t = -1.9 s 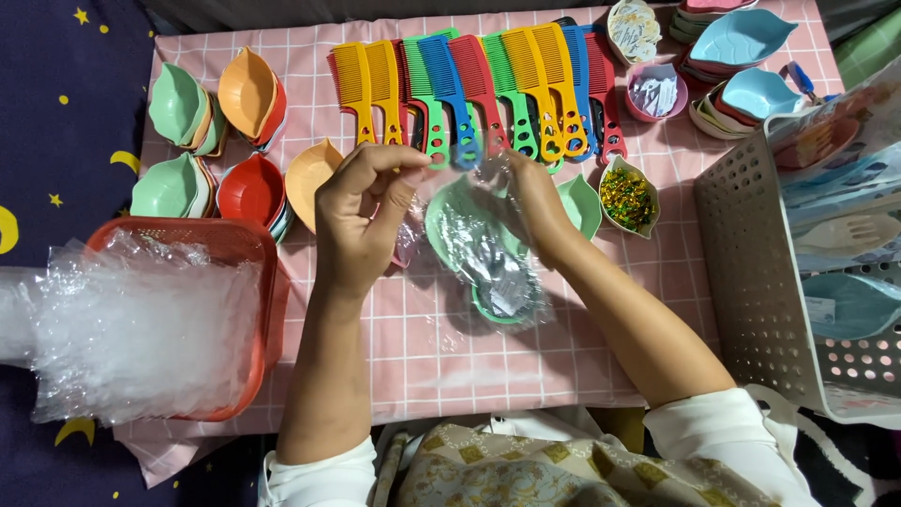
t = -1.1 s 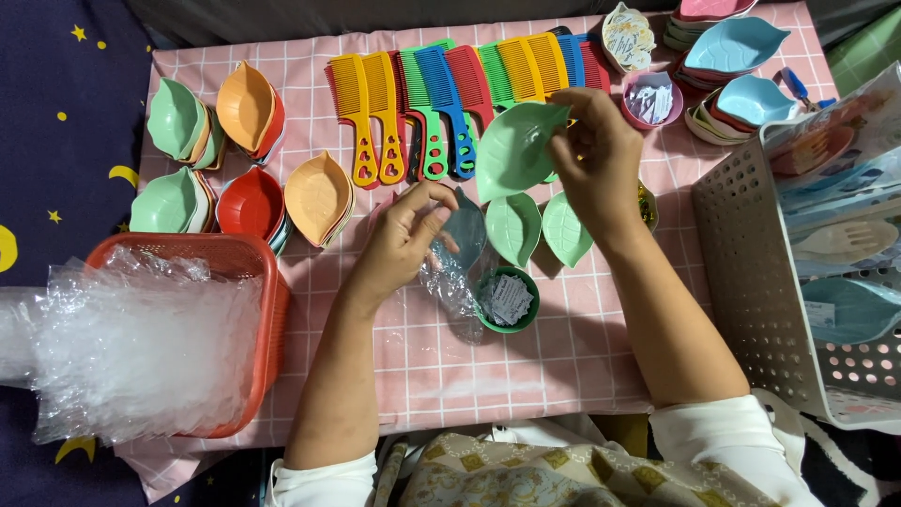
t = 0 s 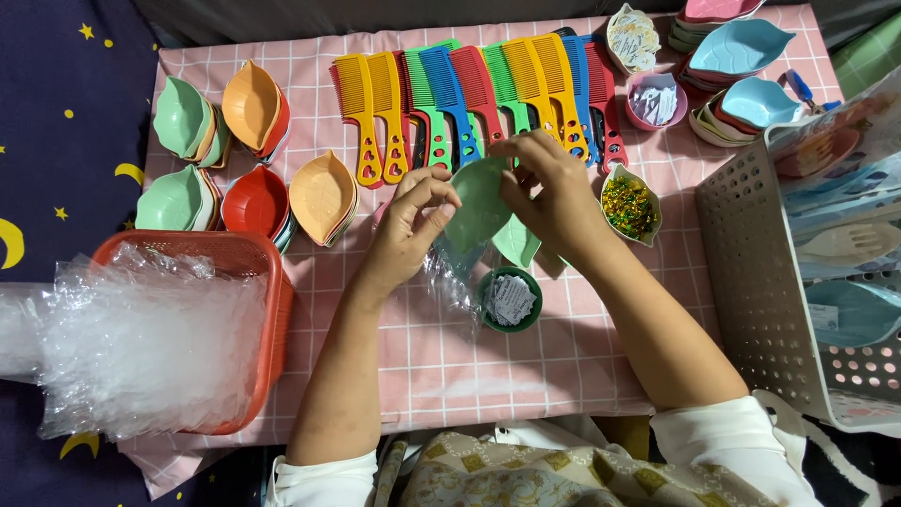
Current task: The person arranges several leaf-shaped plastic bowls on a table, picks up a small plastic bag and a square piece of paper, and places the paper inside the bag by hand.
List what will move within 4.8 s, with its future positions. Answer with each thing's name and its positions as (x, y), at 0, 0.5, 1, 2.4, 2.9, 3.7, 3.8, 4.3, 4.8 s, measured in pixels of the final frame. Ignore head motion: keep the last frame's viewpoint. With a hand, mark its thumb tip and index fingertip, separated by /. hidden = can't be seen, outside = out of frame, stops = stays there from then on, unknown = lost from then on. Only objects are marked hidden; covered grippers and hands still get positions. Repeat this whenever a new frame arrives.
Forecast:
small clear plastic bag: (453, 268) (456, 258) (458, 254) (448, 227) (469, 237) (467, 228) (466, 230) (467, 219) (472, 141)
green leaf-shaped bowl: (477, 204) (481, 227) (474, 237) (457, 207) (479, 221) (475, 217) (474, 223) (463, 232) (449, 178)
small white paper label: hidden hidden hidden (512, 291) (519, 130) (475, 220) (473, 227) (464, 233) (471, 185)
left hand: (452, 207)/(459, 208) (450, 229)/(455, 195) (461, 223)/(469, 202) (438, 191)/(447, 179) (461, 210)/(469, 189) (452, 198)/(460, 178) (452, 192)/(460, 176) (453, 188)/(471, 170) (400, 100)/(421, 75)
right hand: (504, 174)/(486, 152) (510, 185)/(495, 174) (484, 206)/(482, 191) (530, 278)/(527, 277) (545, 123)/(532, 114) (504, 173)/(500, 164) (492, 177)/(491, 165) (503, 166)/(510, 153) (541, 74)/(541, 76)

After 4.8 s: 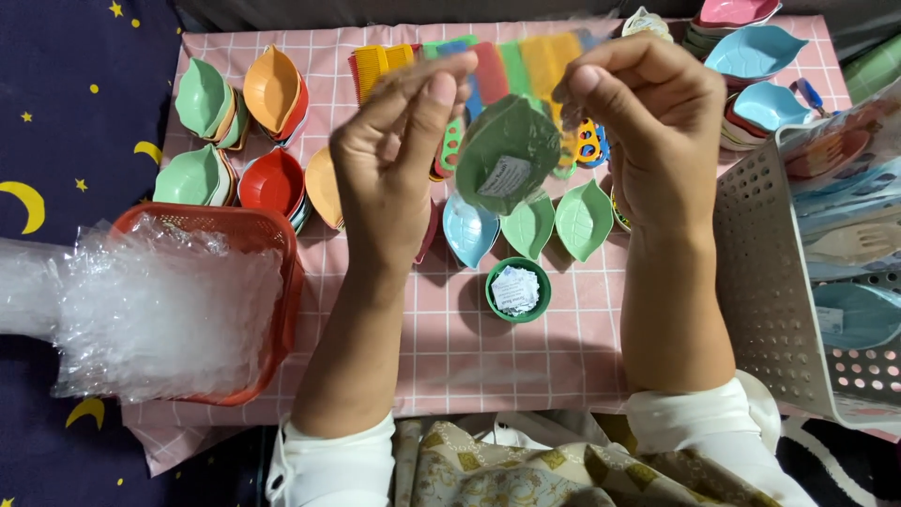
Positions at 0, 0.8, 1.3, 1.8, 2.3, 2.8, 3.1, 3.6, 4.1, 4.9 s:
small clear plastic bag: (507, 134) (519, 136) (520, 131) (515, 149) (520, 153) (527, 153) (525, 153) (519, 151) (526, 155) (519, 152)
green leaf-shaped bowl: (507, 155) (518, 155) (520, 156) (513, 169) (520, 169) (525, 168) (524, 168) (518, 163) (526, 163) (518, 160)
left hand: (443, 89)/(464, 67) (495, 78)/(511, 64) (476, 89)/(483, 89) (485, 85)/(482, 93) (484, 108)/(489, 81) (506, 112)/(506, 82) (501, 110)/(504, 99) (481, 96)/(482, 98) (510, 112)/(508, 97) (482, 101)/(483, 106)
right hand: (577, 72)/(575, 74) (585, 94)/(582, 29) (563, 83)/(571, 82) (514, 101)/(522, 91) (519, 104)/(536, 79) (536, 92)/(545, 79) (536, 93)/(548, 71) (506, 100)/(499, 92) (525, 85)/(504, 83) (511, 100)/(500, 91)

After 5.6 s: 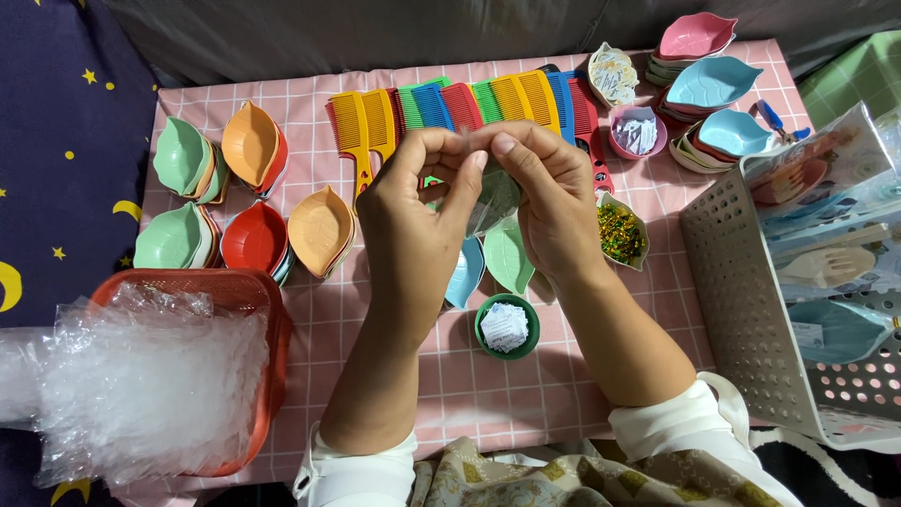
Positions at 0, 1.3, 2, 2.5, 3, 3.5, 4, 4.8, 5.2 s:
small clear plastic bag: (493, 194) (490, 193) (483, 187) (478, 195) (489, 193) (490, 192) (497, 186) (489, 229) (493, 217)
green leaf-shaped bowl: (493, 197) (490, 196) (483, 192) (474, 201) (486, 200) (488, 197) (494, 194) (488, 240) (493, 224)
left hand: (474, 151)/(467, 151) (473, 148)/(472, 154) (461, 157)/(458, 163) (475, 162)/(474, 163) (480, 154)/(483, 158) (483, 157)/(484, 153) (475, 164)/(494, 157) (495, 169)/(527, 170) (495, 160)/(514, 145)
right hand: (496, 133)/(468, 134) (485, 141)/(472, 141) (494, 141)/(477, 141) (492, 176)/(492, 168) (499, 170)/(490, 166) (493, 164)/(491, 158) (495, 162)/(492, 150) (519, 155)/(511, 156) (507, 140)/(501, 142)

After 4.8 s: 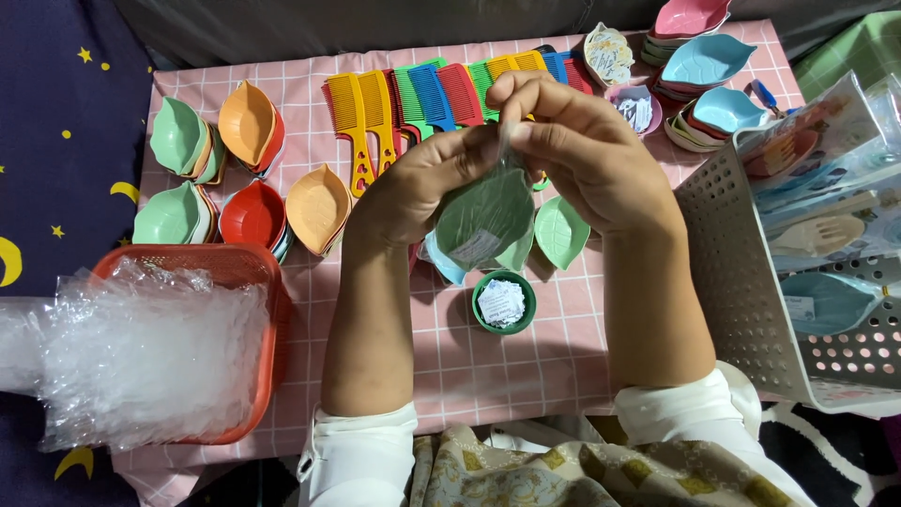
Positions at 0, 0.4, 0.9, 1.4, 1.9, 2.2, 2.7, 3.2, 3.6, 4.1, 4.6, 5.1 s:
small clear plastic bag: (487, 208) (491, 199) (453, 171) (481, 185) (483, 188) (487, 190) (541, 230) (546, 229) (526, 242) (503, 238) (480, 223) (499, 247)
green leaf-shaped bowl: (486, 220) (491, 206) (452, 180) (481, 193) (483, 195) (487, 198) (541, 235) (526, 237) (515, 239) (503, 241) (476, 229) (499, 248)
small white paper label: (476, 246) (480, 235) (456, 222) (476, 236) (478, 236) (481, 238) (522, 265) hidden hidden hidden hidden hidden
gold twist tie: hidden hidden hidden hidden hidden (630, 183) (599, 161) (586, 175) (557, 197) (518, 197) (513, 188) (514, 221)
left hand: (492, 147)/(524, 149) (493, 141)/(512, 127) (433, 94)/(460, 101) (477, 109)/(496, 126) (481, 113)/(500, 128) (489, 113)/(509, 137) (570, 161)/(578, 171) (583, 187)/(588, 198) (554, 210)/(557, 217) (511, 204)/(514, 214) (494, 197)/(496, 205) (512, 209)/(517, 205)
right hand: (516, 132)/(508, 134) (505, 120)/(498, 122) (621, 165)/(619, 160) (602, 193)/(599, 181) (606, 197)/(603, 185) (625, 187)/(633, 183) (601, 157)/(603, 152) (614, 155)/(575, 179) (564, 192)/(546, 202) (525, 199)/(536, 198) (529, 190)/(533, 190) (521, 225)/(526, 222)

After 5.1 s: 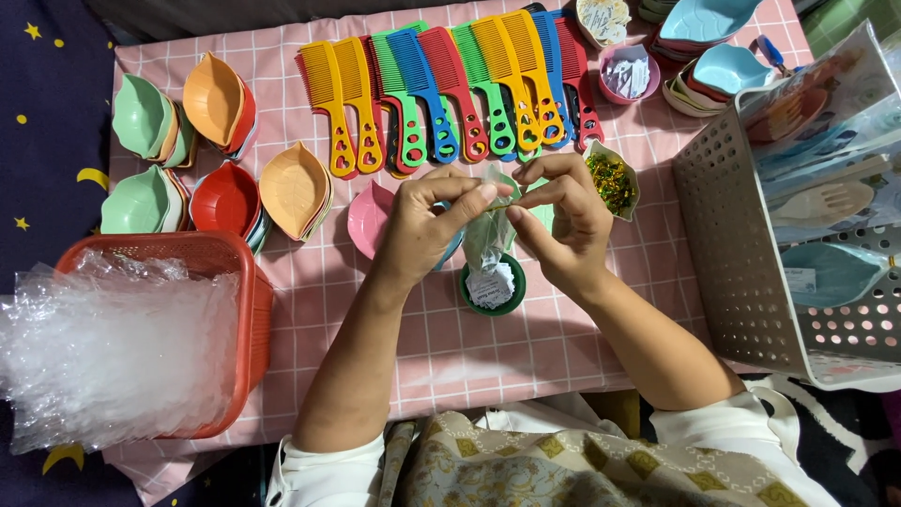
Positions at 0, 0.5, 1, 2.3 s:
small clear plastic bag: (489, 232) (496, 240) (497, 249) (503, 236)
left hand: (501, 191)/(507, 186) (499, 199)/(507, 189) (503, 202)/(511, 188) (516, 204)/(521, 201)

